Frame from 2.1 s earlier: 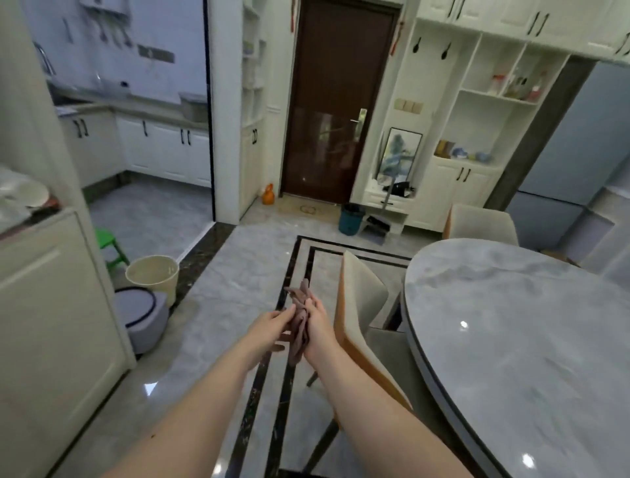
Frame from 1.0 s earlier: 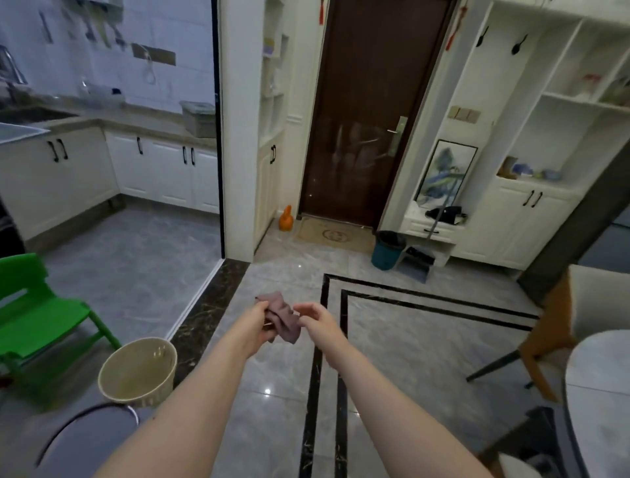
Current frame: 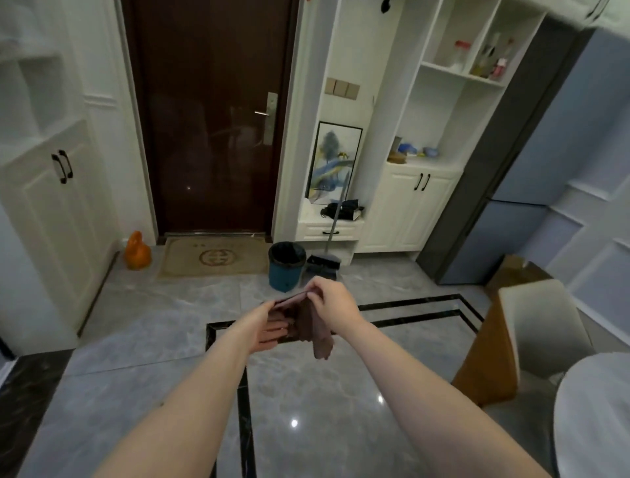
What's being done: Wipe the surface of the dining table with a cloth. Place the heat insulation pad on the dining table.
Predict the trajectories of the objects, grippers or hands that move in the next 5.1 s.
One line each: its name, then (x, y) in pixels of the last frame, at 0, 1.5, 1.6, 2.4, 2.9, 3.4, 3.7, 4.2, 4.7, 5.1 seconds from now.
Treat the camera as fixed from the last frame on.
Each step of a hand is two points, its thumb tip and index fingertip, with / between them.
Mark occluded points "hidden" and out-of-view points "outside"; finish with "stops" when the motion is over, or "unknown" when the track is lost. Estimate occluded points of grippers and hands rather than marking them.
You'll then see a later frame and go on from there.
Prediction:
mauve cloth: (304, 321) (424, 212) (428, 208) (461, 186) (458, 165) (453, 155) (450, 159) (450, 165) stops
left hand: (277, 301)/(289, 318) (420, 196)/(422, 198) (424, 192)/(427, 195) (460, 173)/(462, 172) (457, 155)/(458, 155) (452, 143)/(454, 144) (451, 154)/(452, 154) (438, 155)/(437, 156) (400, 144)/(396, 148) (393, 152)/(382, 151)
right hand: (310, 290)/(306, 291) (435, 196)/(434, 198) (438, 194)/(437, 196) (470, 176)/(467, 176) (468, 156)/(464, 156) (462, 145)/(460, 145) (459, 155)/(456, 155) (445, 158)/(442, 158) (410, 152)/(407, 153) (401, 151)/(398, 152)

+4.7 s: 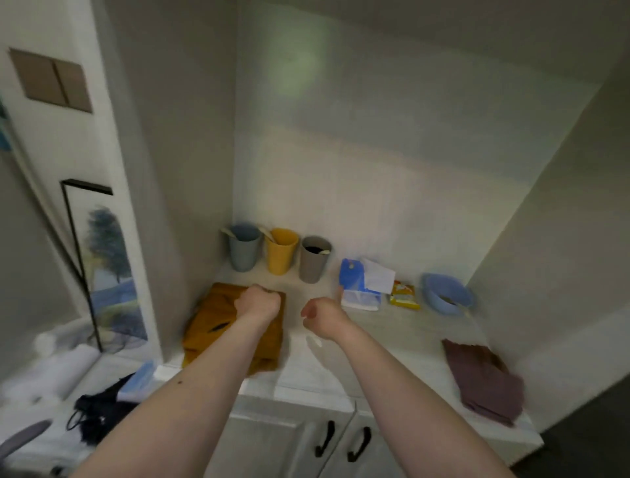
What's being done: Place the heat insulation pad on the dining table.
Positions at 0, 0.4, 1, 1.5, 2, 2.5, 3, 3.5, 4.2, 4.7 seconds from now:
square wooden pad with petal cutouts: (233, 317) (245, 316) (247, 320) (245, 315) (253, 313) (286, 313) (298, 323) (252, 394) hidden hidden
octagonal wooden pad with mesh center: hidden hidden hidden (245, 365) (248, 361) (275, 362) (294, 378) (265, 470) hidden hidden
round wooden smiley pad: hidden hidden hidden (241, 376) (240, 374) (270, 375) (291, 394) outside hidden hidden
yellow square pad with mesh center: hidden hidden hidden hidden hidden (242, 299) (248, 312) (177, 421) hidden hidden
left hand: (269, 292)/(264, 296) (236, 312)/(202, 301) (232, 314)/(205, 301) (229, 313)/(204, 301) (230, 304)/(206, 301) (239, 300)/(231, 314) (252, 314)/(240, 331) (182, 420)/(177, 443) unknown
right hand: (306, 322)/(302, 317) (258, 318)/(267, 311) (264, 320)/(265, 326) (250, 315)/(255, 322) (259, 310)/(263, 320) (295, 311)/(298, 317) (313, 323)/(315, 325) (274, 399)/(273, 395) unknown

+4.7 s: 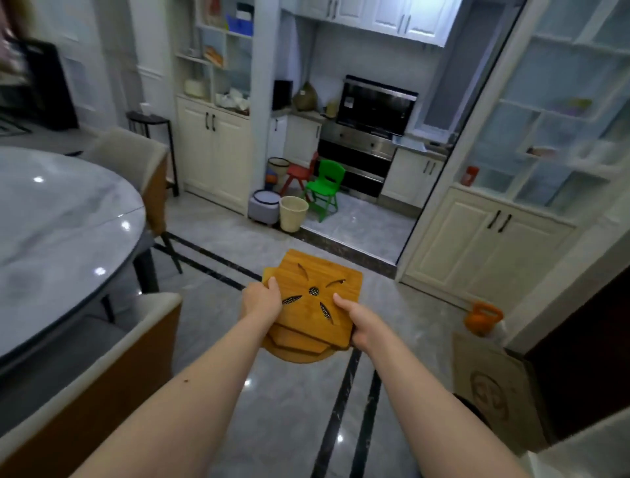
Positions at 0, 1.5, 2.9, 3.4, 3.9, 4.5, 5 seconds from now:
square wooden pad with petal cutouts: (314, 293) outside outside outside outside outside outside
octagonal wooden pad with mesh center: (299, 343) outside outside outside outside outside outside
round wooden smiley pad: (298, 357) outside outside outside outside outside outside
yellow square pad with mesh center: (268, 274) outside outside outside outside outside outside
left hand: (269, 276)/(259, 289) outside outside outside outside outside outside
right hand: (329, 297)/(330, 301) outside outside outside outside outside (22, 272)/(35, 277)

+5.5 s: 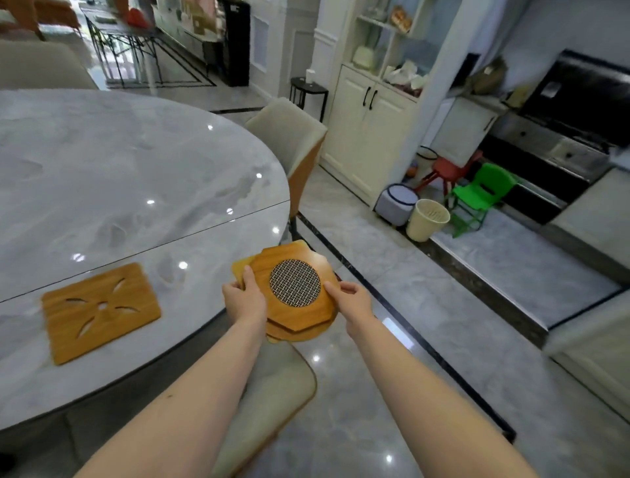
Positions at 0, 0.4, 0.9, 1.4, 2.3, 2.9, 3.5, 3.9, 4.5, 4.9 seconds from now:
octagonal wooden pad with mesh center: (293, 284) (403, 271) (411, 223) (387, 172) (304, 112) (249, 106) (237, 122) (232, 132) (236, 140) (238, 138)
round wooden smiley pad: (298, 335) (401, 315) (407, 260) (385, 204) (306, 143) (262, 132) (247, 145) (254, 154) (251, 153) (248, 149)
yellow square pad with mesh center: (240, 267) (350, 258) (367, 214) (347, 168) (272, 124) (227, 123) (246, 151) (260, 163) (257, 162) (251, 158)
left hand: (243, 267)/(244, 284) (355, 255)/(356, 270) (368, 217)/(367, 227) (348, 171)/(349, 181) (272, 126)/(273, 136) (231, 125)/(233, 134) (252, 149)/(251, 158) (265, 160)/(265, 168) (261, 161)/(262, 165) (256, 158)/(257, 161)
right hand: (324, 284)/(335, 285) (427, 271)/(430, 274) (435, 223)/(436, 230) (406, 173)/(406, 180) (311, 108)/(309, 113) (250, 102)/(248, 106) (233, 116)/(232, 122) (228, 124)/(227, 131) (230, 135)/(230, 137) (229, 131)/(230, 135)

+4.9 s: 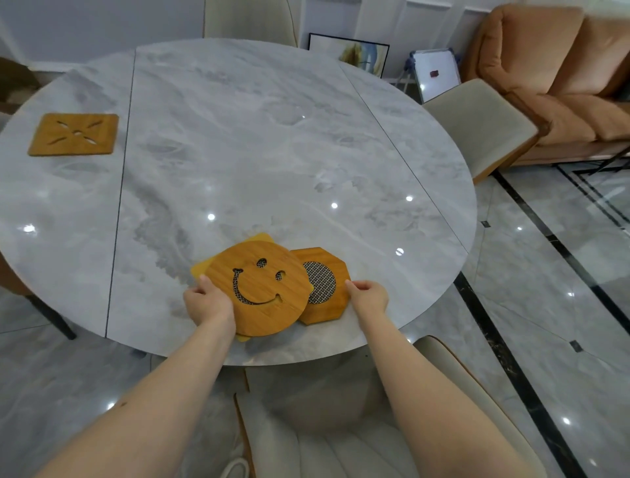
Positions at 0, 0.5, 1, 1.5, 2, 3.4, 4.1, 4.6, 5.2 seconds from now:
round wooden smiley pad: (260, 287) (316, 300) (400, 325) outside outside (605, 140) (506, 76) (465, 74) (441, 104)
yellow square pad with mesh center: (201, 269) (264, 265) (345, 275) (557, 345) outside (565, 130) (477, 77) (451, 89) (453, 129)
left hand: (198, 278)/(208, 288) (259, 272)/(267, 285) (340, 283)/(343, 296) (570, 358)/(557, 368) outside (569, 130)/(552, 142) (479, 75)/(468, 90) (456, 85)/(450, 96) (463, 131)/(452, 139)
right hand: (348, 279)/(349, 284) (362, 298)/(366, 302) (448, 331)/(451, 333) outside outside (624, 134)/(614, 139) (513, 74)/(510, 73) (462, 73)/(452, 72) (432, 91)/(423, 96)

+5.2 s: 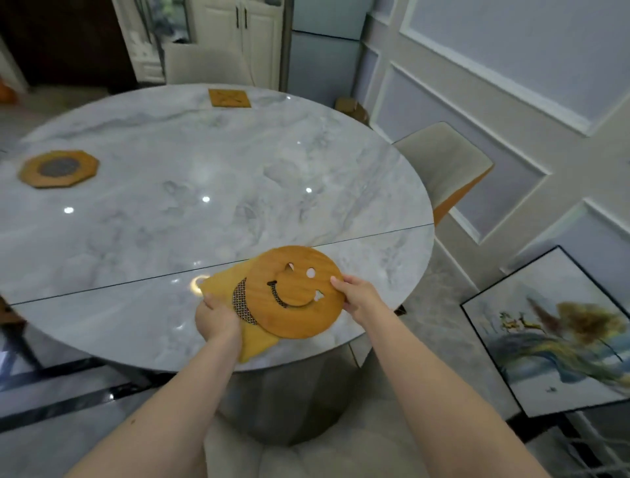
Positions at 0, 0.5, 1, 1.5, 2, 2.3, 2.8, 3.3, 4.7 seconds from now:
round wooden smiley pad: (294, 291) (289, 290) (282, 289) (281, 286) (284, 289) (285, 291) (302, 289) (302, 289) hidden
yellow square pad with mesh center: (236, 306) (212, 311) (193, 314) (182, 312) (200, 310) (206, 308) (255, 297) (392, 291) (483, 178)
left hand: (202, 294)/(217, 305) (154, 320)/(172, 327) (131, 325)/(149, 331) (120, 324)/(129, 330) (137, 321)/(154, 327) (144, 318)/(163, 324) (200, 295)/(212, 303) (352, 277)/(353, 286) (460, 172)/(454, 180)
right hand: (329, 279)/(330, 280) (313, 269)/(308, 267) (306, 269)/(310, 267) (262, 308)/(268, 274) (266, 314)/(269, 279) (266, 315)/(269, 280) (301, 285)/(301, 303) (431, 299)/(426, 298) (510, 181)/(505, 182)

